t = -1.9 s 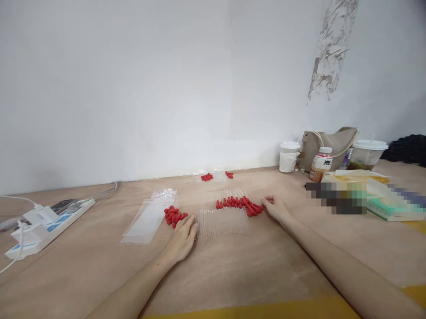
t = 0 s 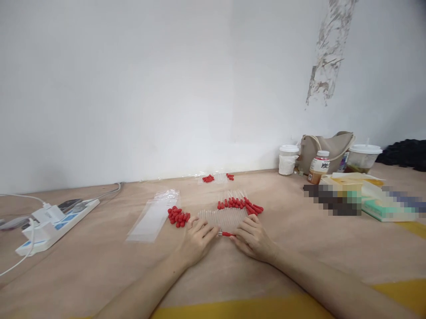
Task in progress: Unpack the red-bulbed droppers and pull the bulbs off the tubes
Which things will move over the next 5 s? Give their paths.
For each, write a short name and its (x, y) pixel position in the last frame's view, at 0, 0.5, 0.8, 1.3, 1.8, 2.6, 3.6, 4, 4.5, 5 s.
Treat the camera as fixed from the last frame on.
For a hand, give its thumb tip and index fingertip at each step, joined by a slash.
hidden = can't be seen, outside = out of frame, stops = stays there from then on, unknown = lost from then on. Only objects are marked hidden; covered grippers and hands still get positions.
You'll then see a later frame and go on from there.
red rubber bulb: (227, 234) (227, 239) (226, 240) (250, 210) (255, 207) (262, 204) hidden hidden hidden hidden
clear dropper tube: (217, 233) (219, 239) (217, 240) (191, 209) (197, 217) (200, 224) hidden hidden hidden hidden
red rubber bulb: hidden hidden hidden hidden hidden hidden (247, 202) (238, 229) (229, 241) (265, 195)
clear dropper tube: hidden hidden hidden hidden hidden hidden (241, 194) (220, 228) (220, 241) (190, 208)
left hand: (214, 234)/(221, 229) (215, 237)/(218, 238) (213, 238)/(217, 239) (190, 215)/(195, 218) (193, 224)/(201, 218) (199, 223)/(202, 219) (193, 217)/(196, 213) (209, 230)/(212, 218) (216, 242)/(219, 243) (187, 216)/(193, 212)
right hand: (234, 237)/(236, 239) (230, 240)/(233, 240) (231, 240)/(233, 243) (250, 212)/(247, 213) unknown

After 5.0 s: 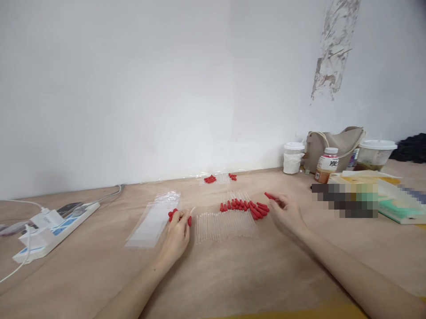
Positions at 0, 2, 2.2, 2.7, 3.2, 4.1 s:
red rubber bulb: hidden (253, 198) (250, 187) (233, 240) (231, 249) (260, 191)
clear dropper tube: hidden (247, 191) (240, 173) (223, 241) (223, 249) (195, 223)
left hand: (188, 221)/(195, 215) (188, 223)/(195, 220) (190, 223)/(196, 217) (221, 241)/(226, 234) (221, 248)/(224, 250) (191, 225)/(198, 222)
right hand: (270, 200)/(267, 196) (244, 186)/(246, 185) (248, 183)/(249, 188) (235, 240)/(232, 241) (236, 247)/(233, 249) (261, 193)/(264, 193)

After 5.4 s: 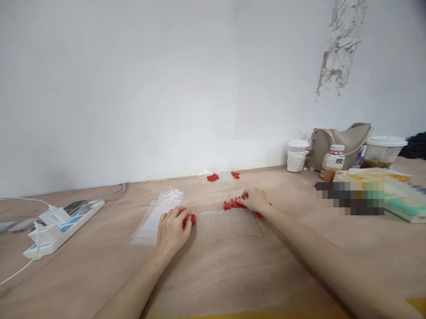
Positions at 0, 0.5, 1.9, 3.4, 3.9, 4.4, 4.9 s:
red rubber bulb: (244, 199) (242, 200) (243, 239) (269, 201) (268, 203) hidden hidden
clear dropper tube: (240, 192) (239, 193) (219, 238) (203, 223) (203, 223) hidden hidden
left hand: (189, 216)/(191, 213) (189, 218)/(193, 216) (209, 235)/(210, 243) (205, 239)/(208, 221) (201, 230)/(206, 217) (201, 229)/(205, 217) (205, 226)/(207, 208)
right hand: (238, 199)/(242, 200) (243, 201)/(242, 203) (248, 239)/(251, 245) (265, 198)/(266, 200) (267, 191)/(267, 194) (245, 199)/(248, 202) (249, 203)/(252, 208)

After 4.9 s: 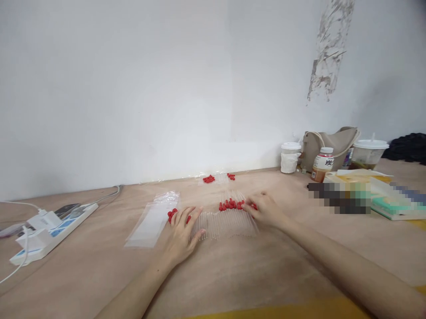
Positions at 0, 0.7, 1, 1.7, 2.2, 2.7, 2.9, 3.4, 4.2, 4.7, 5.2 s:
red rubber bulb: (249, 203) (228, 240) (227, 240) (228, 245) (249, 204) (258, 194) (257, 197) (259, 203) (260, 203) hidden hidden
clear dropper tube: (242, 196) (221, 240) (221, 240) (220, 245) (195, 216) (195, 217) (196, 225) (195, 225) hidden hidden hidden
left hand: (201, 228)/(203, 210) (217, 240)/(220, 237) (218, 241)/(218, 242) (214, 242)/(217, 246) (192, 222)/(198, 216) (192, 221)/(194, 226) (196, 224)/(196, 229) (200, 227)/(199, 228) (198, 226)/(198, 224) stops
right hand: (244, 204)/(247, 209) (234, 240)/(237, 243) (229, 242)/(228, 240) (231, 245)/(236, 247) (253, 205)/(248, 204) (259, 194)/(260, 194) (257, 197)/(258, 198) (257, 198)/(259, 201) (262, 190)/(258, 194) (238, 195)/(243, 198) (229, 198)/(231, 199)

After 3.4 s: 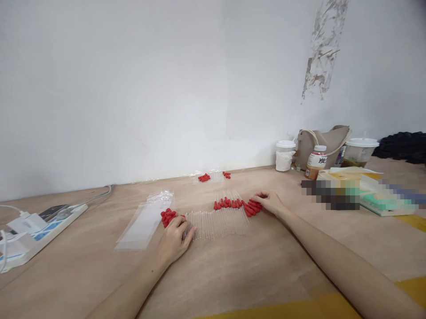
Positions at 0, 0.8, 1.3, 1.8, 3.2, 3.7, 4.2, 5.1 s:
red rubber bulb: hidden hidden hidden (227, 202) (208, 239) (160, 202) (164, 207) (163, 209)
clear dropper tube: hidden hidden hidden (225, 193) (219, 238) (236, 206) (234, 220) (234, 221)
left hand: (193, 227)/(193, 228) (191, 226)/(192, 224) (191, 225)/(191, 221) (191, 223)/(191, 221) (205, 238)/(203, 243) (158, 206)/(161, 200) (163, 210)/(162, 204) (164, 206)/(163, 205)
right hand: (252, 197)/(254, 199) (257, 188)/(253, 193) (233, 193)/(238, 197) (224, 197)/(226, 198) (227, 238)/(228, 241) (242, 208)/(237, 208) (229, 226)/(233, 220) (233, 217)/(233, 214)

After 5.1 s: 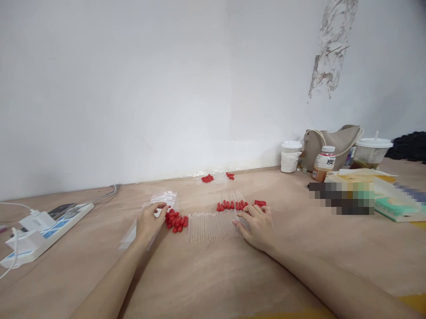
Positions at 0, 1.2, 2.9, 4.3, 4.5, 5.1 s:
red rubber bulb: (167, 209) (185, 201) hidden hidden hidden hidden
red rubber bulb: hidden hidden (245, 193) (226, 253) (246, 223) (261, 200)
clear dropper tube: hidden hidden (241, 184) (216, 253) (194, 236) (189, 219)
left hand: (167, 207)/(167, 205) (186, 204)/(188, 201) (195, 238)/(206, 236) (210, 252)/(213, 255) (190, 240)/(196, 238) (186, 227)/(191, 227)
right hand: (237, 219)/(237, 216) (241, 217)/(239, 216) (235, 174)/(235, 179) (228, 253)/(232, 254) (245, 226)/(244, 227) (263, 201)/(263, 201)

